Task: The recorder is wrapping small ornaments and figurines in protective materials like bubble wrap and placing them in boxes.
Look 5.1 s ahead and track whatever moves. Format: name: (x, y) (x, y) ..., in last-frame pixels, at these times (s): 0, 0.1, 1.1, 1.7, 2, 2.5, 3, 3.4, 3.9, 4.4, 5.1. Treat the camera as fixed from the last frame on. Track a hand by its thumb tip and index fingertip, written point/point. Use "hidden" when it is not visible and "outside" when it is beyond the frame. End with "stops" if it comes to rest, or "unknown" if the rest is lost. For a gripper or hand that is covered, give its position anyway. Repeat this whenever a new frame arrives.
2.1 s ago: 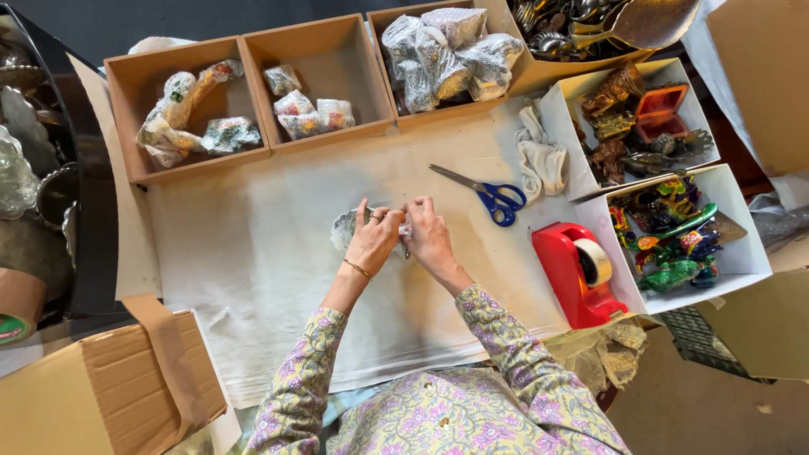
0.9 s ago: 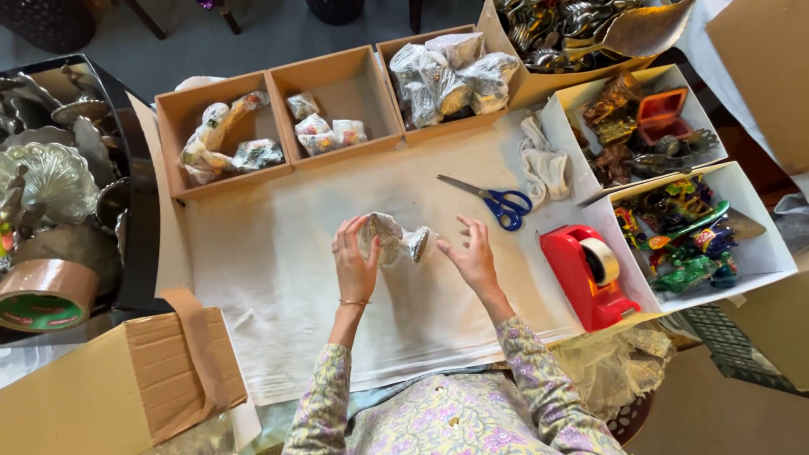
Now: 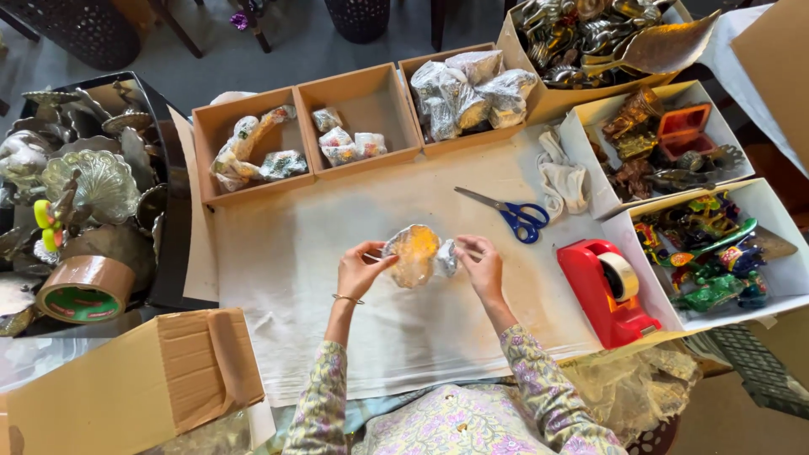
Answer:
bubble-wrapped metal dish ornament: (418, 255) (423, 256) (456, 247) (438, 241) (433, 230) (342, 171) (271, 130) (268, 135) (274, 130) stops
left hand: (395, 257)/(385, 245) (403, 256)/(392, 247) (429, 282)/(429, 259) (427, 280)/(406, 256) (426, 273)/(405, 252) (334, 220)/(339, 219) (274, 147)/(251, 168) (269, 159)/(254, 179) (315, 186)/(267, 179) (457, 375)/(466, 352) (452, 306)/(440, 274)
right hand: (455, 250)/(458, 239) (457, 249)/(461, 236) (490, 243)/(485, 234) (434, 281)/(428, 269) (433, 275)/(430, 259) (432, 267)/(453, 239) (435, 274)/(452, 246) (435, 274)/(451, 246) (435, 274)/(452, 247) (438, 270)/(456, 245) (448, 277)/(456, 248)

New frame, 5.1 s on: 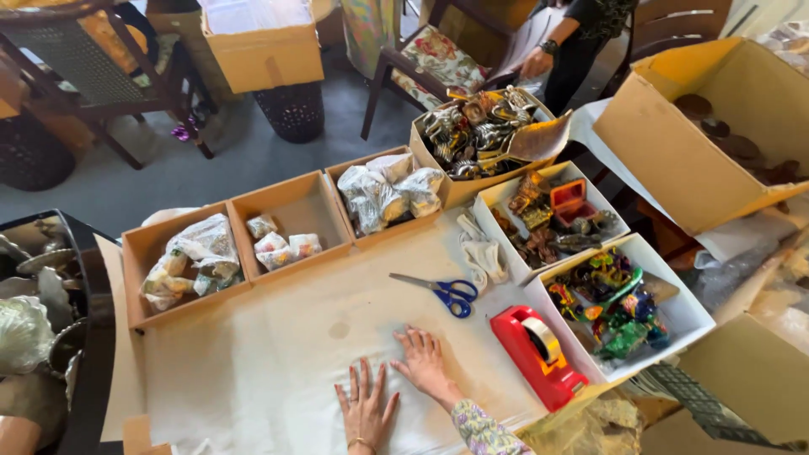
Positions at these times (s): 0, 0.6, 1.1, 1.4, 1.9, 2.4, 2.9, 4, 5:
red and green painted figurine: hidden hidden hidden hidden hidden (475, 125) (479, 133) (367, 356) (371, 354)
white cleaning cloth: (480, 254) (480, 254) (480, 254) (480, 254) (480, 254) (480, 254) (480, 254) (480, 254) (466, 278)
left hand: (399, 392)/(382, 362) (386, 388)/(372, 358) (383, 388)/(370, 362) (382, 392)/(370, 367) (383, 401)/(374, 376) (380, 399)/(373, 376) (381, 394)/(372, 370) (369, 361)/(368, 335) (362, 339)/(369, 338)
right hand: (393, 361)/(397, 330) (474, 298)/(463, 283) (512, 189)/(512, 185) (474, 144)/(475, 133) (464, 134)/(473, 117) (479, 130)/(486, 128) (506, 135)/(513, 136) (424, 375)/(426, 368) (477, 283)/(474, 268)

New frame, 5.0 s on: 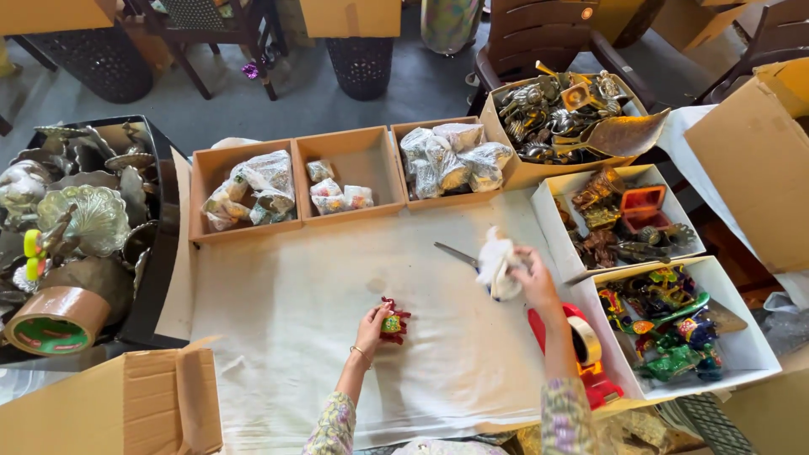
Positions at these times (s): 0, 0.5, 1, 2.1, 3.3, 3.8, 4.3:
white cleaning cloth: (498, 264) (451, 333) (437, 348) (442, 345) (391, 322) (411, 329) (384, 324)
left hand: (386, 306)/(392, 307) (384, 309)/(390, 308) (385, 310)/(391, 308) (390, 311)/(399, 311) (389, 322)/(401, 317) (388, 314)/(398, 312) (384, 320)/(396, 315)
right hand: (509, 271)/(508, 256) (461, 340)/(461, 323) (438, 368)/(432, 347) (442, 363)/(437, 351) (400, 345)/(388, 327) (420, 348)/(406, 334) (394, 350)/(378, 329)

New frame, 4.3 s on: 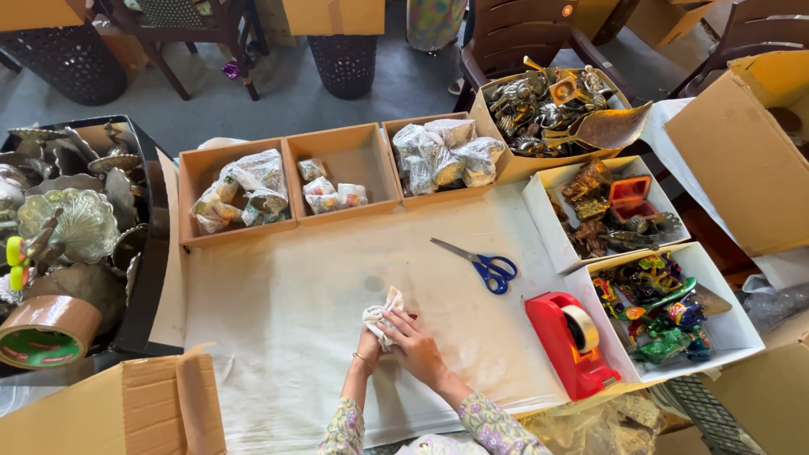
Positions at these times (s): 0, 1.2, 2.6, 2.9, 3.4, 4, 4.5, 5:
red and green painted figurine: (384, 330) (385, 327) (392, 321) (390, 319) (391, 316) (392, 314) (393, 312) (386, 320)
white cleaning cloth: (383, 317) (385, 312) (402, 307) (402, 303) (403, 302) (406, 300) (422, 295) (397, 298)
right hand: (393, 344)/(376, 323) (387, 342)/(378, 316) (401, 333)/(395, 307) (401, 327)/(391, 302) (412, 318)/(401, 301) (402, 312)/(402, 290) (416, 305)/(427, 291) (393, 328)/(386, 298)

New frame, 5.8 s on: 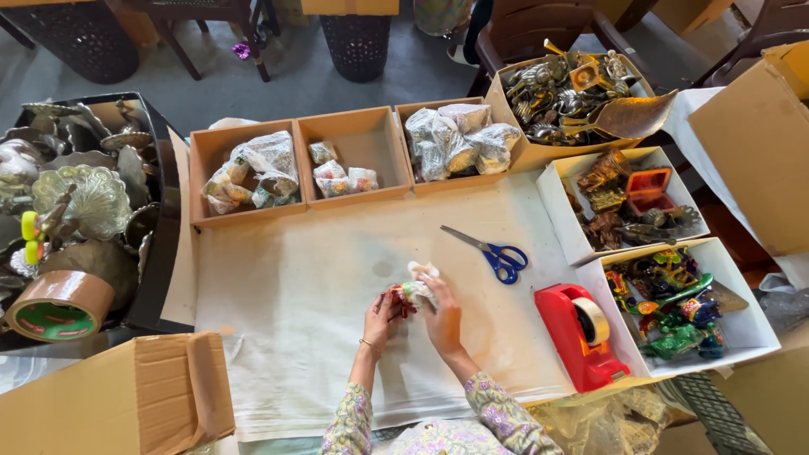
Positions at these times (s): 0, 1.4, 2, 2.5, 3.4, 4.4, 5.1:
red and green painted figurine: (399, 302) (401, 301) (400, 305) (418, 300) (422, 294) (403, 308) (419, 298)
white cleaning cloth: (421, 282) (420, 292) (413, 284) (437, 290) (436, 282) (411, 290) (430, 287)
right hand: (421, 297)/(423, 277) (418, 298)/(420, 282) (411, 303)/(411, 280) (439, 299)/(433, 284) (430, 293)/(429, 272) (413, 309)/(411, 288) (425, 293)/(429, 277)

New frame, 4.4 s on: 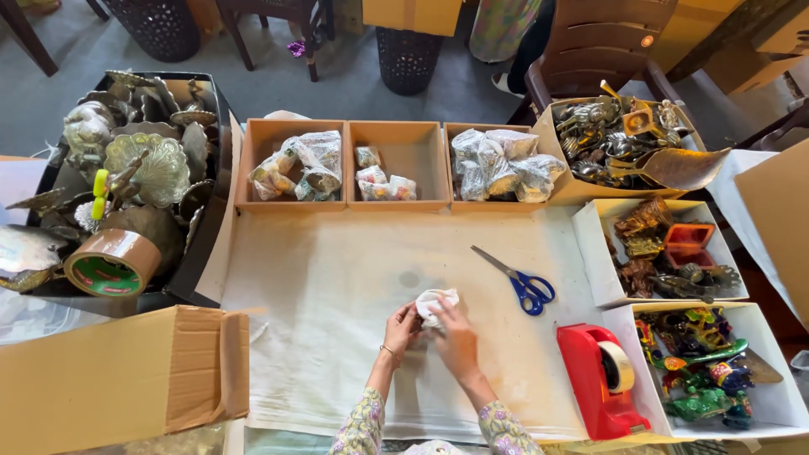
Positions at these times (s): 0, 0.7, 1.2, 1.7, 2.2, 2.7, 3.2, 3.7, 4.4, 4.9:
red and green painted figurine: (421, 321) (440, 314) (431, 312) (432, 317) (436, 320) (432, 320) (433, 321) (434, 321) (430, 309) (431, 320)
white cleaning cloth: (435, 305) (453, 304) (462, 306) (445, 308) (453, 298) (452, 300) (452, 300) (453, 303) (445, 292) (435, 300)
left hand: (416, 307)/(423, 302) (413, 304)/(424, 302) (425, 311)/(425, 303) (434, 322)/(432, 305) (436, 323)/(432, 306) (283, 356)/(208, 359) (257, 405)/(214, 384) (418, 291)/(411, 277) (434, 313)/(432, 308) (435, 325)/(434, 314)
right hand: (434, 324)/(435, 302) (446, 310)/(452, 294) (454, 309)/(461, 301) (442, 302)/(445, 296) (450, 293)/(454, 298) (447, 298)/(451, 296) (447, 298)/(451, 295) (447, 298)/(451, 296) (458, 290)/(453, 289) (430, 305)/(435, 293)

